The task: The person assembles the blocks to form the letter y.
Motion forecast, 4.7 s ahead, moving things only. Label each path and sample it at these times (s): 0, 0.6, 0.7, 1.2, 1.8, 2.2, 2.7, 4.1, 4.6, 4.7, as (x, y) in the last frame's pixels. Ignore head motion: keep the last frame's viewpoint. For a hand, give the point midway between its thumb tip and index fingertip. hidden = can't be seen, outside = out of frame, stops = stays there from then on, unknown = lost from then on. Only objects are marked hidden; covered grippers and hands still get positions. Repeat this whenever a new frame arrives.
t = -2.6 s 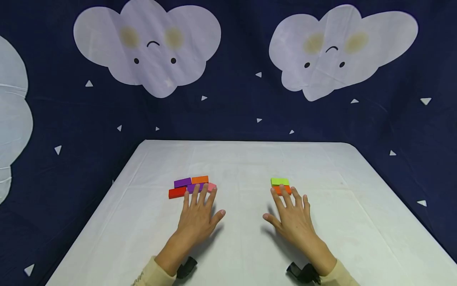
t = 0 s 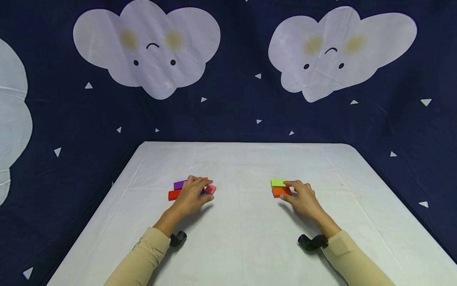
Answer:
small pink block: (211, 189) (211, 189) (211, 189) (212, 189) (211, 189) (211, 189) (211, 189) (219, 187) (225, 187) (225, 188)
orange rectangular block: (281, 191) (281, 191) (281, 191) (281, 191) (282, 191) (282, 191) (282, 192) (274, 187) (267, 184) (266, 184)
left hand: (214, 190) (214, 189) (214, 189) (214, 190) (214, 190) (213, 190) (212, 190) (220, 188) (227, 188) (227, 188)
right hand: (284, 190) (283, 190) (284, 190) (285, 190) (288, 190) (288, 190) (288, 192) (280, 187) (272, 184) (271, 183)

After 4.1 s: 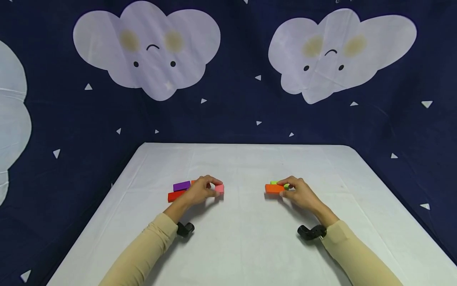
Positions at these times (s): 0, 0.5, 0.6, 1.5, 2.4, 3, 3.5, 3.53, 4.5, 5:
small pink block: (219, 189) (224, 189) (225, 189) (235, 191) (238, 192) (242, 194) stops
orange rectangular block: (274, 188) (267, 186) (266, 185) (257, 185) (254, 189) stops
left hand: (220, 190) (226, 190) (227, 190) (237, 192) (240, 194) (244, 195) (246, 197) (246, 197) (241, 193) (241, 196)
right hand: (280, 189) (272, 186) (271, 185) (262, 184) (258, 188) stops

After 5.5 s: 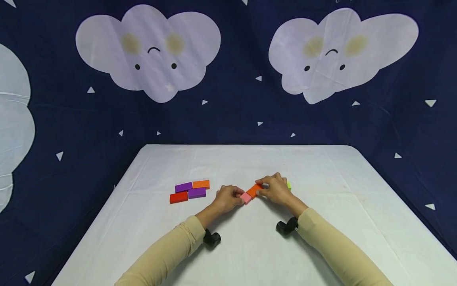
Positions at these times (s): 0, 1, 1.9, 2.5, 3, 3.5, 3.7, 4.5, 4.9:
left hand: (245, 198) (246, 199) (253, 191) stops
right hand: (257, 187) (256, 186) (267, 180) (274, 178) (279, 178) (283, 180) (284, 182) (287, 185) (287, 185)

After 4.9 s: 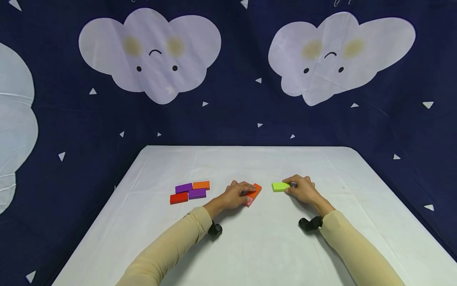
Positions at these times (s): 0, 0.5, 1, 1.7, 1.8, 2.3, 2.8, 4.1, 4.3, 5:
lime green rectangular block: (281, 187) (277, 183) (270, 179) (266, 180) (266, 180) (265, 181) stops
right hand: (286, 186) (283, 182) (276, 178) (271, 178) (270, 178) (269, 179) (271, 175) (269, 178) stops

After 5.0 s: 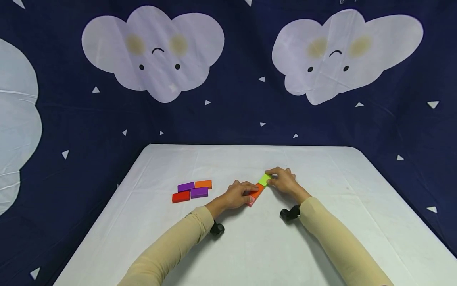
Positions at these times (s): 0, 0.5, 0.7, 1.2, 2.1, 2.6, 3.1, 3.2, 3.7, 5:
left hand: (256, 195) (257, 195) (257, 195) (253, 191) (230, 186) (218, 183) (207, 179) (203, 179) (184, 185) (177, 186)
right hand: (268, 177) (267, 177) (267, 176) (265, 177) (259, 186) stops

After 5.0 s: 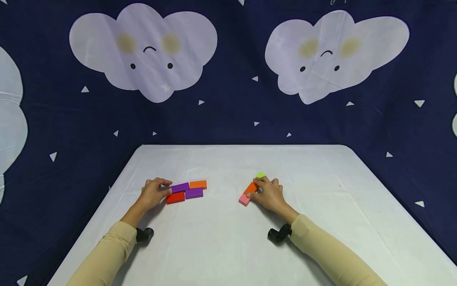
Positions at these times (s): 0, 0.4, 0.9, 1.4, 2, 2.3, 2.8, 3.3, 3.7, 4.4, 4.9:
purple rectangular block: (180, 188) (180, 187) (181, 187) (181, 188) (178, 188) (179, 183) (192, 181) (209, 184) (218, 187) (229, 193) (231, 194)
left hand: (171, 187) (173, 188) (175, 188) (176, 188) (173, 187) (174, 182) (187, 180) (204, 181) (214, 184) (224, 190) (227, 191)

